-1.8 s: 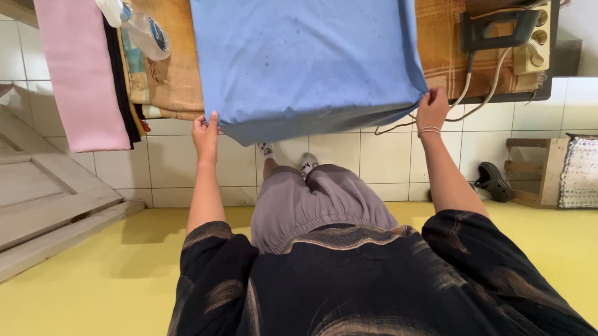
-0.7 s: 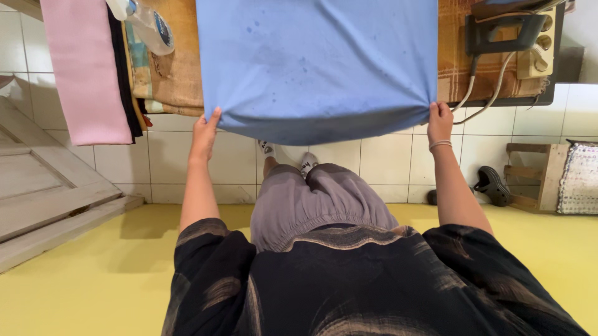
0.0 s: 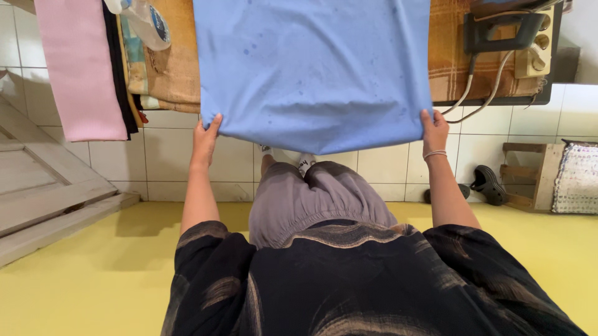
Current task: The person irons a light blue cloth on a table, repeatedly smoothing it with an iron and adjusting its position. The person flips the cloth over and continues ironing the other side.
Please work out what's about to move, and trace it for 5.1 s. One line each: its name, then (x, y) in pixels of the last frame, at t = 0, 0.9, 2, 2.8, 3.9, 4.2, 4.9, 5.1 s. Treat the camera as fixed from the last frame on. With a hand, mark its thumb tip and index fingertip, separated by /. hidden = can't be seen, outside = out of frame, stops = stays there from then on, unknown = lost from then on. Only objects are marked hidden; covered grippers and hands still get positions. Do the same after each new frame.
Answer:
light blue cloth: (314, 70) (312, 64) (322, 43) (318, 33) (312, 4) outside (313, 5) (308, 11)
dark gray clothes iron: (503, 26) (503, 26) (503, 26) (503, 26) (503, 26) (503, 26) (498, 37) (480, 11)
left hand: (220, 115)/(220, 115) (209, 121)/(210, 120) (216, 117)/(209, 114) (210, 96)/(205, 94) outside outside (212, 61)/(205, 61) (204, 81)/(202, 84)
right hand: (424, 110)/(422, 112) (432, 109)/(431, 111) (440, 103)/(442, 106) (430, 89)/(435, 94) outside outside (500, 52)/(520, 63) (494, 11)/(519, 10)

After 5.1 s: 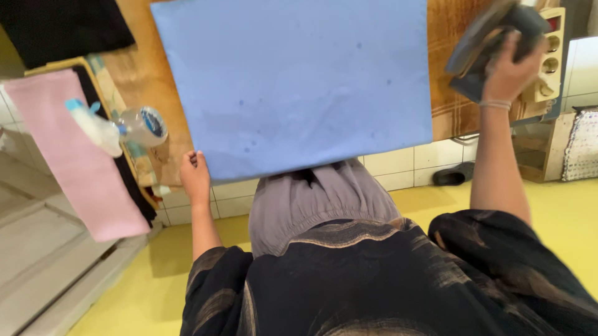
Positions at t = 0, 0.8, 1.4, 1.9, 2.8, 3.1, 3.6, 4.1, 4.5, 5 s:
light blue cloth: (301, 79) (297, 112) stops
dark gray clothes iron: (493, 49) (342, 117) (433, 80) (383, 150) (387, 162) (413, 87) (381, 164) (400, 86) (360, 172) (404, 89)
left hand: (200, 152)/(197, 153) (207, 179)/(200, 175) (261, 178)/(238, 164) (288, 170)/(261, 156) (279, 175)/(254, 158) (277, 174)/(253, 157) (270, 172)/(245, 157) (270, 173)/(243, 158) (267, 177)/(245, 161) (233, 188)/(209, 181)
right hand: (508, 41)/(536, 35) (324, 123)/(343, 112) (428, 58)/(454, 59) (369, 159)/(387, 148) (376, 172)/(390, 156) (402, 74)/(425, 66) (370, 172)/(384, 154) (392, 71)/(414, 64) (352, 177)/(365, 164) (397, 69)/(420, 68)

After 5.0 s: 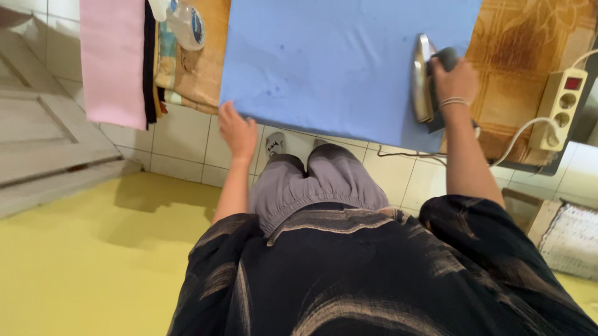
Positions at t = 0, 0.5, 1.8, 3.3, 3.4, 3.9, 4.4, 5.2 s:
dark gray clothes iron: (432, 82) (359, 114) (373, 102) (346, 99) (343, 97) (317, 87) (268, 74) (226, 49)
left hand: (249, 118)/(231, 101) (226, 114)/(221, 108) (231, 115)/(227, 115) (229, 114)/(226, 112) (228, 114)/(225, 112) (223, 109)/(222, 109) (215, 108)/(216, 111) (214, 115)/(212, 114)
right hand: (432, 58)/(452, 67) (349, 110)/(366, 106) (372, 80)/(393, 93) (342, 92)/(363, 74) (341, 84)/(358, 80) (321, 75)/(331, 70) (269, 62)/(278, 57) (225, 36)/(234, 26)

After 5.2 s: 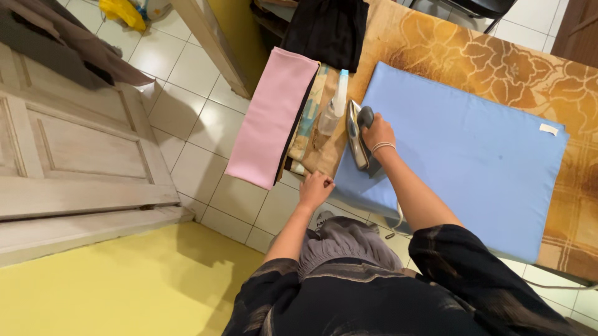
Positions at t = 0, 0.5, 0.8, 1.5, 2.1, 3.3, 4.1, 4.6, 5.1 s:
dark gray clothes iron: (361, 136) (357, 143) (354, 150) (351, 164) (352, 167) (349, 168) (356, 191) (440, 168) (383, 207)
left hand: (334, 186)/(331, 184) (332, 183)/(329, 182) (331, 184)/(329, 184) (331, 186)/(327, 187) (331, 187)/(327, 187) (328, 186)/(324, 186) (328, 192)/(320, 188) (330, 190)/(326, 187) (335, 178)/(337, 174)
right hand: (365, 127)/(374, 121) (360, 131)/(368, 127) (359, 139)/(367, 134) (355, 155)/(363, 151) (356, 160)/(364, 155) (353, 161)/(360, 156) (360, 192)/(361, 181) (449, 157)/(458, 156) (386, 206)/(391, 200)

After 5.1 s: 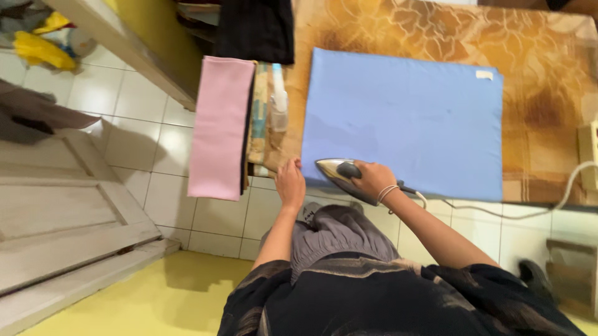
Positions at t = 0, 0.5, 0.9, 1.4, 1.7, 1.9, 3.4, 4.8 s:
dark gray clothes iron: (350, 178) (480, 160) (444, 167) (435, 168) (483, 116) (497, 100) (477, 111) (448, 137)
left hand: (297, 166)/(299, 161) (321, 175)/(308, 154) (326, 170)/(303, 156) (328, 164)/(306, 152) (329, 162)/(307, 153) (329, 164)/(307, 155) (339, 140)/(319, 133) outside
right hand: (352, 177)/(356, 169) (493, 148)/(499, 150) (448, 170)/(452, 161) (437, 169)/(440, 163) (488, 112)/(498, 109) (507, 91)/(519, 89) (490, 96)/(503, 91) (454, 125)/(463, 118)

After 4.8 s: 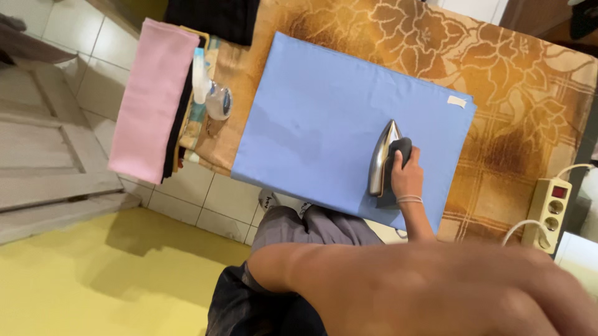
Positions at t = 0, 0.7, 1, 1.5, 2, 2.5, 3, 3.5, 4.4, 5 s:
dark gray clothes iron: (390, 162) (404, 105) (369, 162) (400, 89) (356, 170) (440, 134) (398, 205) (465, 174) (291, 156) (284, 91)
left hand: outside (283, 129)/(305, 137) (265, 146)/(266, 134) (267, 156)/(243, 143) (260, 155)/(245, 141) (264, 159)/(244, 147) (262, 158)/(244, 146) (263, 156)/(244, 143) (244, 165)/(245, 166) (253, 155)/(246, 146)
right hand: (398, 152)/(410, 146) (414, 89)/(430, 86) (373, 155)/(386, 153) (409, 68)/(426, 66) (361, 177)/(362, 165) (453, 129)/(460, 122) (408, 211)/(406, 201) (479, 166)/(484, 166) (297, 164)/(296, 152) (291, 86)/(296, 79)

